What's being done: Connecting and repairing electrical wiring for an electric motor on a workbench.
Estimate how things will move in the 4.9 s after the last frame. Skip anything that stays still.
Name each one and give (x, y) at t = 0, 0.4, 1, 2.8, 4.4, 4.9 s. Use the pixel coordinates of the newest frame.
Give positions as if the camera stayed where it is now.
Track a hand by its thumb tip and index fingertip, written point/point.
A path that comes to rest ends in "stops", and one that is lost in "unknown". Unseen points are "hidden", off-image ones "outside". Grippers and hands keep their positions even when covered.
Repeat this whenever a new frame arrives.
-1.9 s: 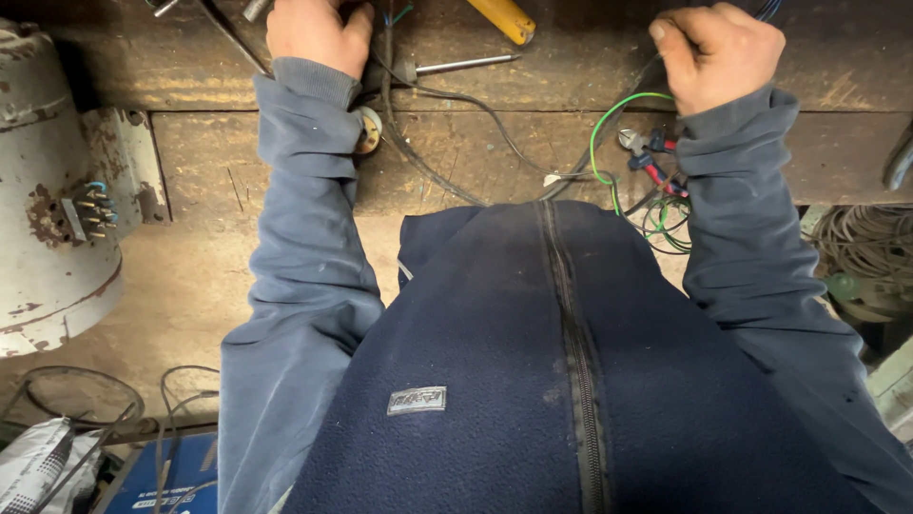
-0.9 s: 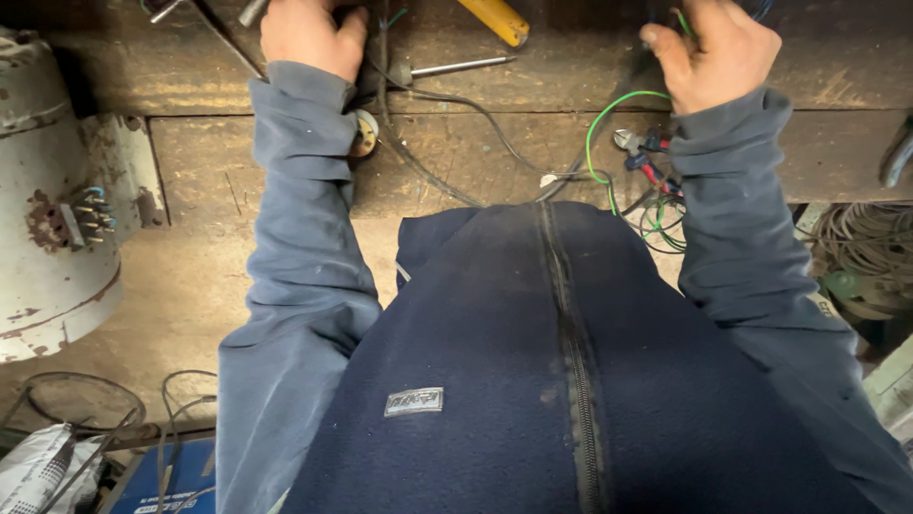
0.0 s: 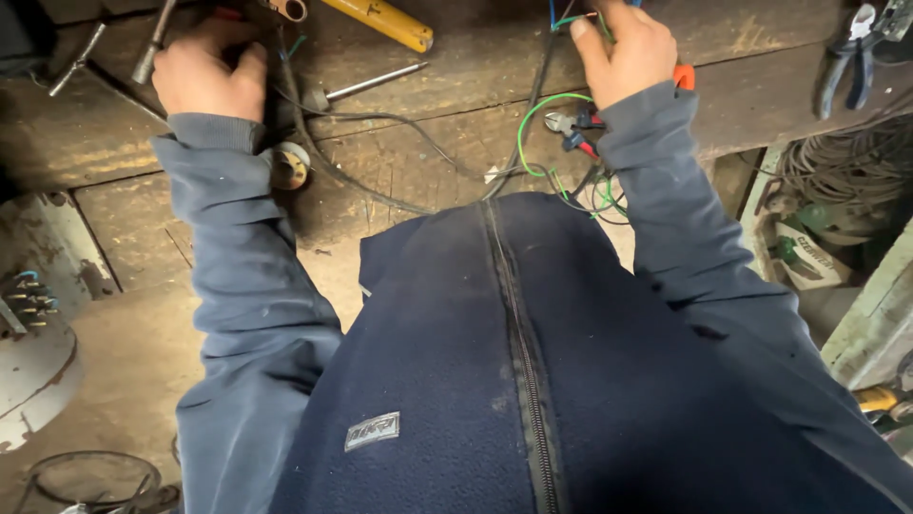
left hand: (252, 52)/(249, 28) (249, 56)/(249, 27) (256, 54)/(254, 27) (253, 59)/(253, 33) (269, 44)/(263, 42) (266, 45)/(264, 40)
right hand: (584, 29)/(596, 5) (584, 30)/(590, 9) (585, 25)/(586, 24) (579, 2)/outside unknown

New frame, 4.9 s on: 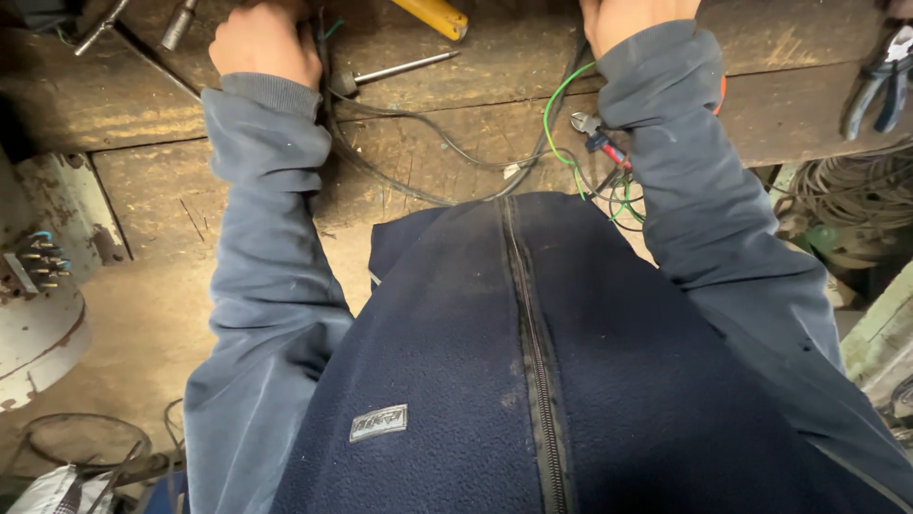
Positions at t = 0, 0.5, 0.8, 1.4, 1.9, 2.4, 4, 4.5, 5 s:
thick black multi-core cable: (449, 203) (453, 206) (450, 204) (455, 210) (466, 209) (464, 212) (470, 204) (450, 207) (459, 207)
thin black test lead: (428, 121) (431, 124) (431, 122) (430, 131) (443, 116) (449, 119) (435, 128) (414, 122) (427, 124)
green test lead wire: hidden (552, 118) (558, 121) (549, 125) (558, 123) (559, 126) hidden hidden (526, 112)
left hand: (303, 23)/(300, 17) (304, 27)/(304, 17) (301, 25)/(302, 13) (307, 27)/(302, 20) (303, 27)/(300, 12) (325, 25)/outside (301, 187)/(290, 175) (295, 195)/(291, 183) (304, 186)/(302, 178)

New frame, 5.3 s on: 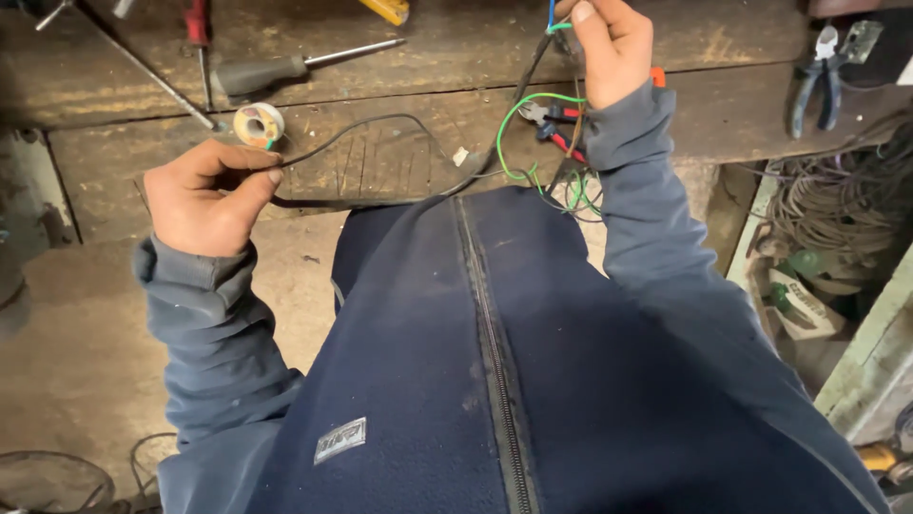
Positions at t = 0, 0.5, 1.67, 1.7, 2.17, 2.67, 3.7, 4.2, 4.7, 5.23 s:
thick black multi-core cable: (435, 197) (449, 200) (439, 179) (440, 178) (443, 180) (445, 183) (455, 179) (451, 176) (441, 174) (430, 176)
thin black test lead: (405, 116) (423, 123) (409, 112) (410, 111) (415, 102) (414, 110) (417, 91) (405, 93) (393, 93) (378, 86)
green test lead wire: (502, 128) (516, 143) (568, 152) (572, 150) (573, 151) (575, 148) (549, 115) (550, 103) (551, 91) (549, 83)
left hand: (272, 171)/(268, 157) (279, 169)/(276, 156) (258, 166)/(251, 157) (257, 168)/(252, 159) (257, 166)/(259, 155) (252, 165)/(260, 153) (272, 161)/(279, 153) (270, 164)/(280, 157) (278, 154)/(279, 144) (277, 136)/(249, 96)
right hand: (581, 5)/(563, 14) (616, 42)/(598, 50) (694, 123)/(673, 134) (697, 124)/(676, 134) (701, 124)/(680, 131) (698, 117)/(674, 122) (642, 14)/(672, 10) unknown

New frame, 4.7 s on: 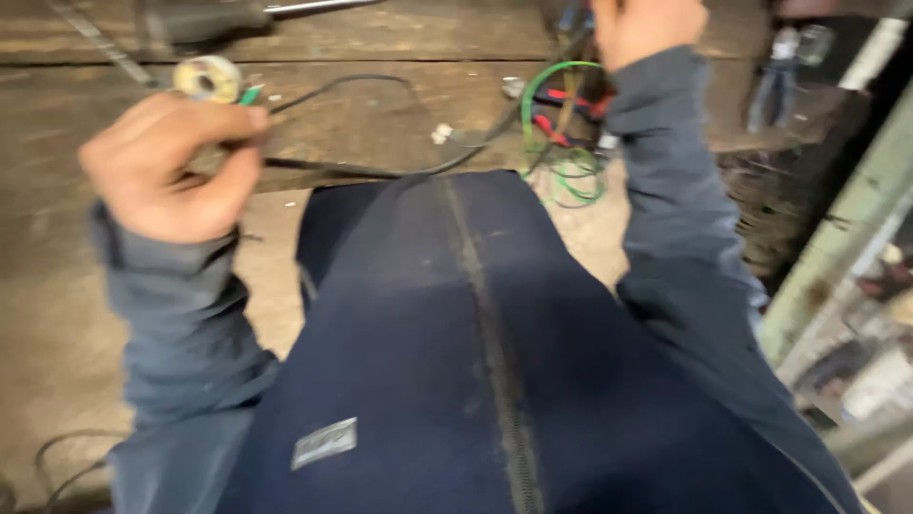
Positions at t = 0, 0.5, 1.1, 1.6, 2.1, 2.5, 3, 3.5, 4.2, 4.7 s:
thick black multi-core cable: (428, 170) (418, 171) (402, 194) (410, 208) (436, 178) stops
thin black test lead: (382, 77) (368, 67) (324, 83) (338, 111) (381, 78) (399, 83) (387, 85) (365, 70) (370, 81) (372, 82)
green test lead wire: (528, 94) (530, 86) (541, 73) (564, 82) (531, 90) (530, 100) (517, 104) (523, 94) stops
left hand: (243, 131)/(247, 119) (244, 110)/(214, 59) (228, 107)/(204, 48) (257, 99)/(242, 73) (232, 107)/(223, 97) (228, 90)/(204, 86) (211, 101)/(184, 81) (213, 82)/(172, 38) (203, 68)/(185, 36) (200, 71)/(171, 29)
right hand: outside outside outside outside outside/(625, 13) (600, 2)/(612, 7) (595, 9)/(604, 15) outside stops

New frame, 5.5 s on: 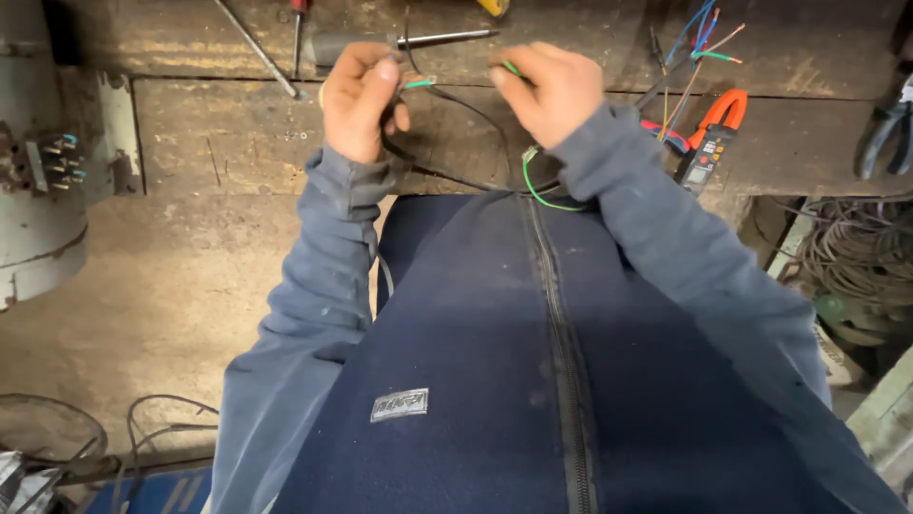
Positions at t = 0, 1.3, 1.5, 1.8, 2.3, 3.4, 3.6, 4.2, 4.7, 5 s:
thick black multi-core cable: (511, 191) (495, 181) (494, 181) (494, 181) (488, 183) (530, 183) stops
thin black test lead: (478, 110) (459, 85) (463, 92) (458, 103) (458, 98) (525, 95) stops
green test lead wire: (526, 174) (524, 168) (527, 168) (531, 170) (529, 170) (629, 127) (629, 128) (631, 126) (636, 123) (645, 118)
left hand: (378, 62)/(387, 53) (427, 106)/(424, 62) (422, 105)/(420, 64) (427, 110)/(436, 83) (420, 105)/(431, 89) (415, 103)/(425, 93) stops
right hand: (494, 80)/(495, 66) (483, 100)/(475, 83) (488, 102)/(481, 89) (496, 107)/(479, 92) (490, 106)/(481, 81) (710, 17)/(718, 27) (708, 17)/(717, 23) (712, 16)/(721, 23) (739, 9)/(752, 21) (757, 0)/(779, 14)

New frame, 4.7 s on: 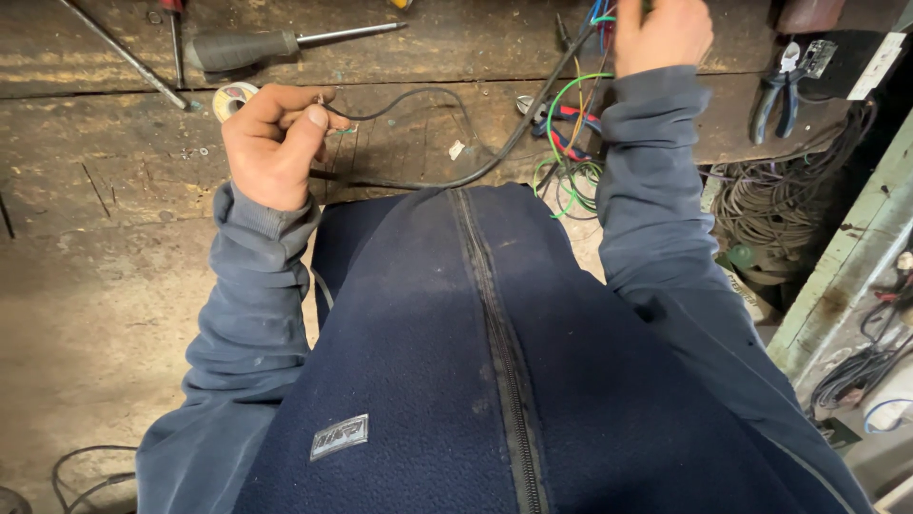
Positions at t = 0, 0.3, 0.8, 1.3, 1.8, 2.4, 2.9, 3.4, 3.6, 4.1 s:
thin black test lead: (439, 89) (439, 90) (437, 98) (437, 98) (435, 101) (431, 102) (421, 99) (419, 102) (419, 101) (427, 92)
green test lead wire: (551, 109) (558, 103) (545, 109) (547, 107) (542, 110) (537, 113) (540, 106) (530, 109) (530, 109) (554, 93)
right hand: outside/(643, 2) outside outside outside outside/(623, 0) outside/(612, 7) outside outside/(604, 2) outside outside

